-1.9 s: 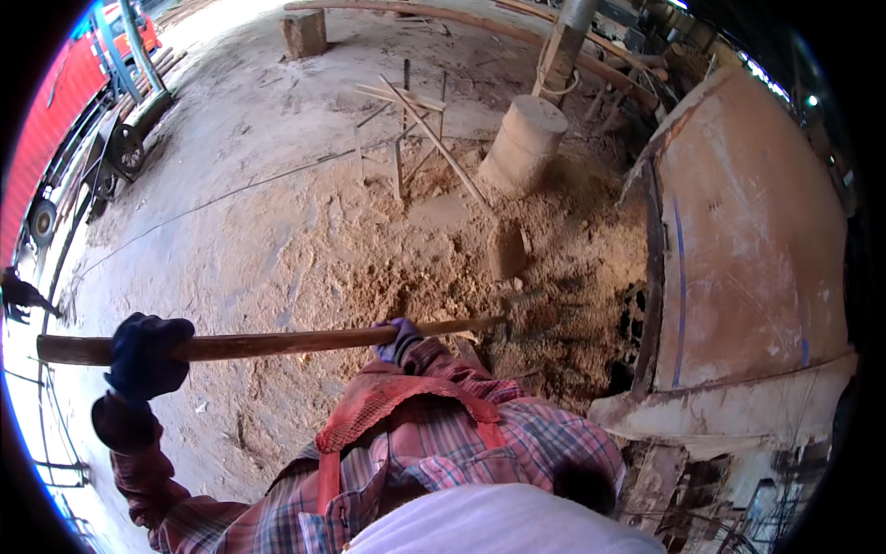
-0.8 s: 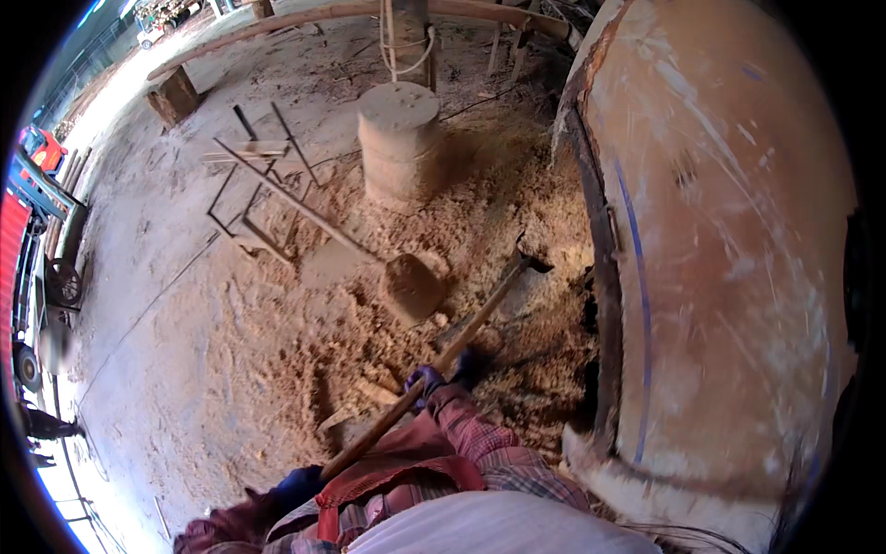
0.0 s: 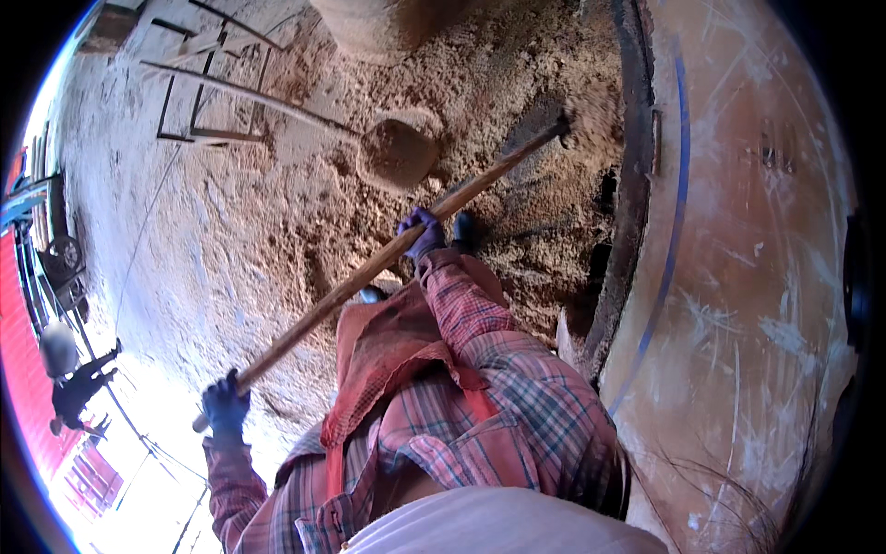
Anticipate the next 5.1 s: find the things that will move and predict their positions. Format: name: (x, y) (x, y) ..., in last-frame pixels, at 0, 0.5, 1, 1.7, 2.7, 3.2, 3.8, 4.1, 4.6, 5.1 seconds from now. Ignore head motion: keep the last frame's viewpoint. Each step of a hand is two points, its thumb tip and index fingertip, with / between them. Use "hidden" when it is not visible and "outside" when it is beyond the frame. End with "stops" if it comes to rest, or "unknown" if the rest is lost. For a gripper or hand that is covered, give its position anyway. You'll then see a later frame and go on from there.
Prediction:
long wooden-handled hoe: (390, 252) (366, 324) (443, 234) (431, 242) (447, 181) (431, 236) (440, 228) (463, 198) (446, 234) (432, 245)
left hand: (245, 391)/(234, 371) (236, 452)/(228, 447) (307, 351)/(303, 349) (273, 341)/(272, 324) (314, 309)/(314, 304) (272, 336)/(269, 319) (280, 362)/(278, 360) (318, 297)/(320, 293) (283, 321)/(283, 306) (246, 386)/(247, 380)
right hand: (420, 208)/(421, 217) (371, 299)/(370, 307) (456, 207)/(449, 215) (468, 217)/(465, 216) (455, 157)/(457, 162) (474, 209)/(474, 202) (439, 209)/(437, 216) (481, 173)/(482, 178) (485, 210)/(477, 202) (416, 230)/(416, 235)

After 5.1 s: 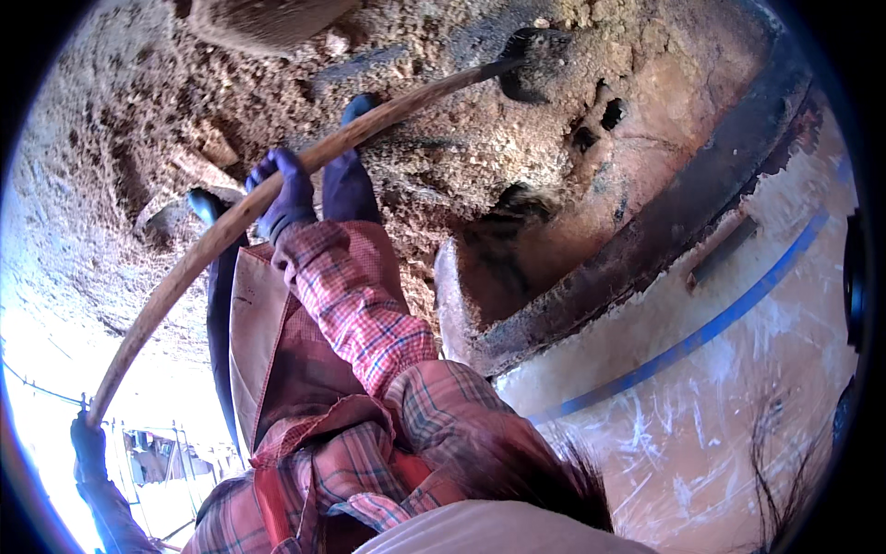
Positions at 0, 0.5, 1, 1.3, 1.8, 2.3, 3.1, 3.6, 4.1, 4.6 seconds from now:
long wooden-handled hoe: (307, 162) (411, 99) (415, 164) (445, 189) (400, 241) (465, 212) (295, 307) (298, 295) (369, 317) (284, 378)
left hand: (94, 423)/(90, 411) (156, 255)/(156, 249) (151, 297)/(148, 273) (179, 329)/(179, 316) (171, 383)/(169, 373) (191, 339)/(191, 323) (117, 442)/(111, 432) (94, 421)/(91, 413) (237, 406)/(231, 400) (138, 463)/(132, 447)
right hand: (286, 147)/(283, 156) (448, 66)/(444, 72) (497, 131)/(473, 122) (557, 133)/(533, 130) (492, 165)/(488, 174) (565, 156)/(553, 153) (337, 248)/(336, 252) (395, 213)/(385, 215) (474, 238)/(466, 240) (355, 295)/(351, 299)

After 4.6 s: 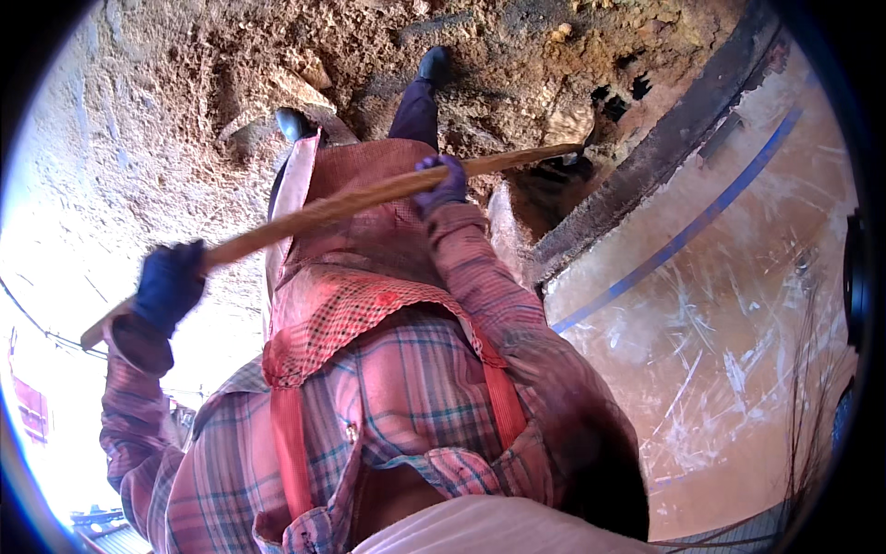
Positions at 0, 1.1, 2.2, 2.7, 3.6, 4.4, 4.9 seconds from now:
long wooden-handled hoe: (381, 193) (422, 201) (352, 137) (494, 22) (418, 105) (530, 18) (484, 39)
left hand: (191, 272)/(195, 249) (274, 263)/(270, 248) (201, 412)/(188, 403) (307, 150)/(304, 144) (177, 231)/(172, 209) (328, 199)/(318, 192) (247, 207)/(247, 188)
right hand: (442, 155)/(437, 158) (484, 163)/(477, 166) (312, 148)/(305, 156) outside/(503, 4) (484, 82)/(481, 78) outside (510, 11)/(507, 17)

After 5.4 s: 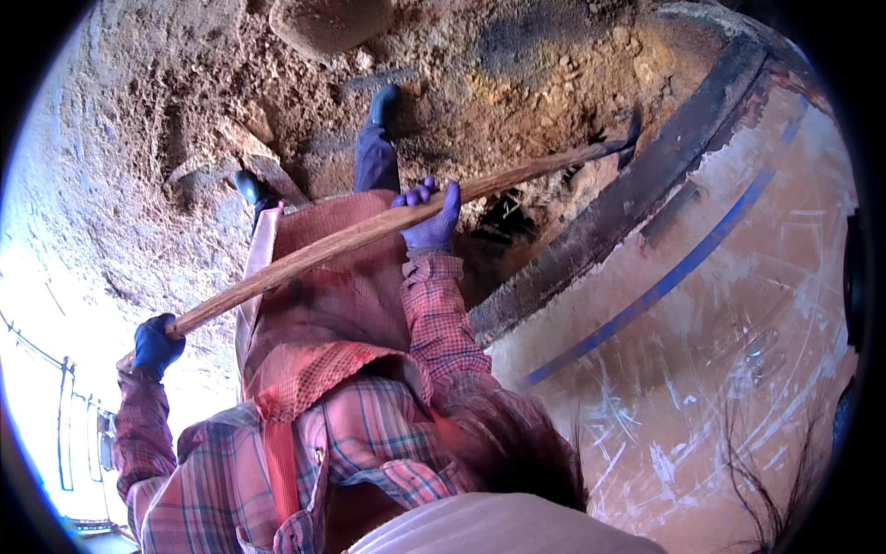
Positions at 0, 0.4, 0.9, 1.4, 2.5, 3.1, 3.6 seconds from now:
long wooden-handled hoe: (390, 220) (472, 155) (391, 270) (272, 227) (331, 249) (253, 258) (322, 207)
left hand: (178, 329)/(171, 319) (289, 261)/(279, 259) (236, 378)/(225, 370) (101, 344)/(95, 341) (158, 377)/(152, 368) (109, 352)/(104, 354) (145, 283)/(141, 269)
right hand: (460, 176)/(435, 174) (545, 114)/(536, 120) (466, 202)/(459, 210) (304, 194)/(301, 197) (379, 188)/(378, 194) (302, 201)/(302, 204) (421, 156)/(418, 161)

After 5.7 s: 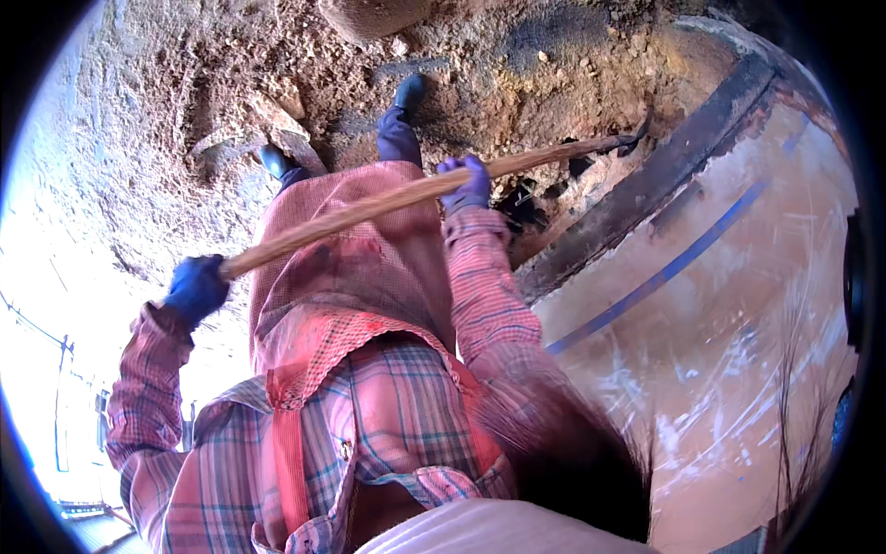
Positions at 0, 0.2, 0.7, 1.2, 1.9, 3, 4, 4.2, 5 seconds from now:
long wooden-handled hoe: (422, 190) (345, 203) (357, 180) (488, 73) (433, 194) (367, 202) (165, 145) (155, 147) (364, 224)
left hand: (222, 281)/(219, 270) (138, 320)/(132, 305) (167, 383)/(159, 376) (265, 155)/(262, 149) (229, 262)/(229, 249) (304, 251)/(298, 236) (255, 199)/(241, 181) (253, 191)/(239, 173) (287, 352)/(276, 334)
right hand: (471, 151)/(463, 157) (386, 171)/(371, 175) (370, 139)/(366, 151) (522, 53)/(518, 61) (520, 162)/(496, 158) (531, 138)/(523, 147) (311, 24)/(324, 37) (291, 23)/(305, 36) (521, 103)/(505, 111)

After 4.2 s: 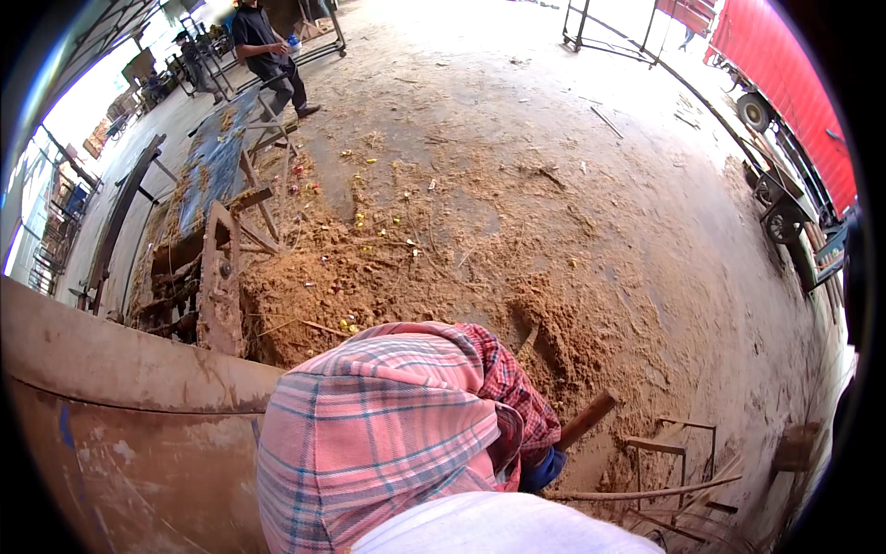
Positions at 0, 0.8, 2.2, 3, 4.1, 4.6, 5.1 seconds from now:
long wooden-handled hoe: (581, 422) (474, 473) (505, 453) (482, 459) (481, 501) (538, 483) (499, 493)
left hand: (540, 479)/(546, 475) (502, 453)/(508, 452) (510, 454)/(514, 455) (498, 446)/(504, 449) (537, 516)/(543, 521) (658, 389)/(664, 391) (624, 385)/(632, 381)
right hand: (551, 482)/(542, 482) (451, 534)/(449, 526) outside/(482, 547) outside (421, 534)/(424, 531) (497, 502)/(504, 494) (510, 486)/(510, 482)

